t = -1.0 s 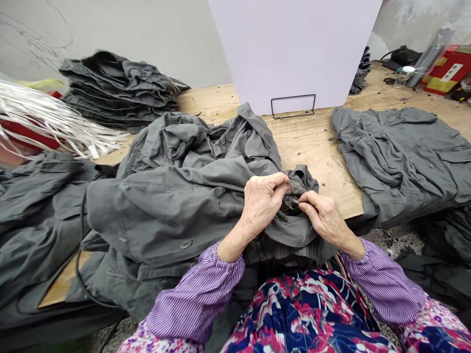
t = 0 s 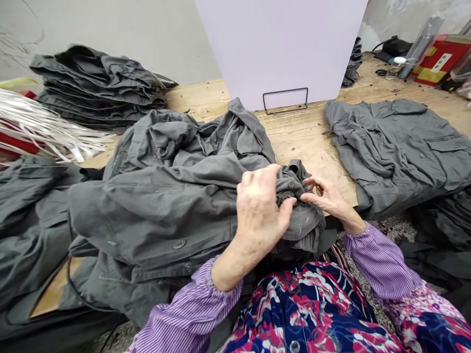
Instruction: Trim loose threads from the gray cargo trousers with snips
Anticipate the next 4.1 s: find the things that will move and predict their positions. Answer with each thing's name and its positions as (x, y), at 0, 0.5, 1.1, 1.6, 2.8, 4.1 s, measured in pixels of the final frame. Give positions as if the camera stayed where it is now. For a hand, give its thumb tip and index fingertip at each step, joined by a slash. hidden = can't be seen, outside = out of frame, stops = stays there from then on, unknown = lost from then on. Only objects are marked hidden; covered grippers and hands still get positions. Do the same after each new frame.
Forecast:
thread snips: (312, 189) (319, 225) (312, 225) (322, 216) (324, 201) (335, 186)
left hand: (286, 196)/(279, 171) (288, 195)/(287, 194) (293, 197)/(295, 188) (301, 202)/(300, 196) (301, 193)/(293, 184) (320, 182)/(318, 189)
right hand: (300, 194)/(304, 187) (310, 210)/(306, 213) (308, 211)/(300, 211) (303, 208)/(308, 200) (305, 199)/(309, 209) (334, 185)/(329, 181)

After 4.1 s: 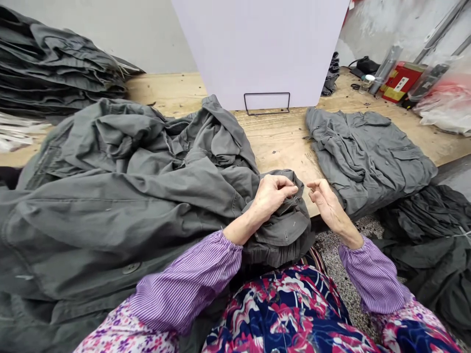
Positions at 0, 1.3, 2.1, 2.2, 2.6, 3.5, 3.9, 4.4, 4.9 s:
gray cargo trousers: (158, 221) (154, 225) (231, 191) (231, 194) (209, 209) stops
thread snips: (312, 192) (304, 197) (314, 160) (315, 157) (245, 196) (245, 233) (234, 256) (233, 257) (231, 260)
left hand: (298, 188)/(295, 195) (289, 249)/(290, 241) (255, 265)/(261, 259) (209, 263)/(208, 265) (182, 284)/(138, 288) (200, 297)/(197, 296) (207, 276)/(215, 275) (214, 286)/(220, 288) (216, 287)/(221, 288)
right hand: (311, 192)/(307, 188) (287, 208)/(283, 189) (320, 136)/(322, 142) (312, 154)/(316, 155) (222, 199)/(212, 186) (225, 242)/(232, 241) (233, 260)/(230, 252) (237, 259)/(237, 260) (233, 265)/(235, 265)

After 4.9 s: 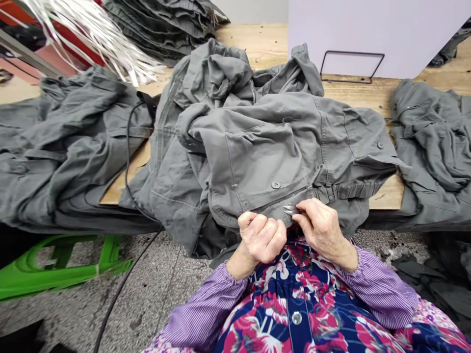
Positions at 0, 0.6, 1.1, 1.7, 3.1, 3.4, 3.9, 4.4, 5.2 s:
gray cargo trousers: (288, 157) (289, 153) (290, 150) (291, 161) (288, 162) (286, 162) (283, 165) stops
thread snips: (292, 211) (309, 192) (328, 193) (333, 201) (327, 209) (302, 198) (302, 182) (297, 180) (296, 195)
left hand: (279, 226)/(284, 229) (293, 201)/(295, 196) (304, 181)/(299, 187) (303, 161)/(299, 157) (298, 159)/(293, 151) stops
right hand: (295, 215)/(295, 216) (302, 192)/(306, 195) (317, 192)/(321, 199) (318, 198)/(325, 208) (305, 201)/(304, 189) (297, 187)/(294, 192) (304, 185)/(303, 176) (299, 183)/(297, 175) (299, 185)/(294, 189)

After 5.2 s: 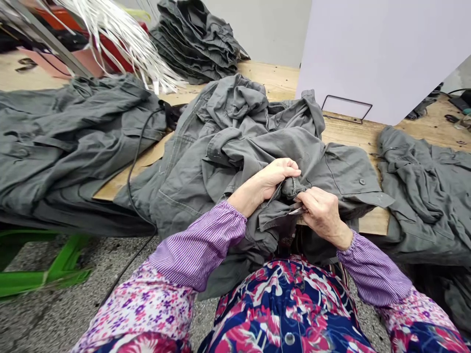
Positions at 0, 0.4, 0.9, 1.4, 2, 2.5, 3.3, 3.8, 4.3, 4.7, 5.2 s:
gray cargo trousers: (290, 182) (288, 174) (284, 180) (284, 177) (286, 178) (287, 178) (288, 178) (287, 178) (287, 181) (287, 180) (275, 180)
thread snips: (298, 210) (377, 248) (294, 200) (303, 173) (301, 183) (299, 208) (322, 199) (310, 220) (307, 184) (284, 177) (276, 184)
left hand: (304, 177)/(297, 172) (266, 186)/(253, 178) (278, 205)/(270, 187) (271, 208)/(276, 209) (270, 207)/(277, 208) (276, 203)/(283, 206) (276, 208)/(279, 206) (283, 201)/(285, 202) (287, 217)/(289, 216) (267, 193)/(268, 197) (264, 189)/(264, 192)
right hand: (302, 202)/(296, 205) (366, 249)/(370, 252) (291, 193)/(291, 200) (294, 170)/(295, 178) (283, 181)/(284, 181) (289, 199)/(290, 209) (299, 196)/(303, 209) (290, 210)/(292, 222) (289, 191)/(299, 203) (273, 178)/(284, 184) (280, 187)/(284, 185)

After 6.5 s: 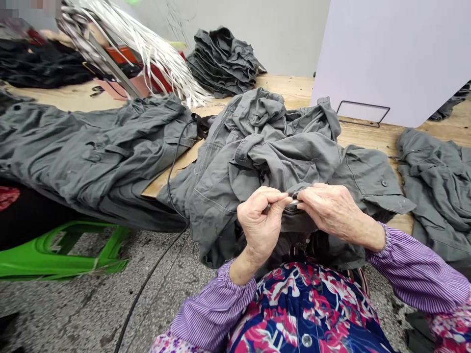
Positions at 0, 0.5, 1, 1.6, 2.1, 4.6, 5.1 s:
thread snips: (296, 200) (318, 192) (318, 214) (310, 228) (310, 220) hidden (335, 161)
left hand: (291, 196)/(288, 201) (298, 211)/(286, 196) (277, 196)/(277, 193) (275, 182)/(282, 178) (277, 201)/(273, 204) unknown
right hand: (298, 208)/(306, 210) (305, 193)/(308, 196) (313, 204)/(300, 196) (305, 209)/(302, 218) (303, 201)/(292, 191) unknown

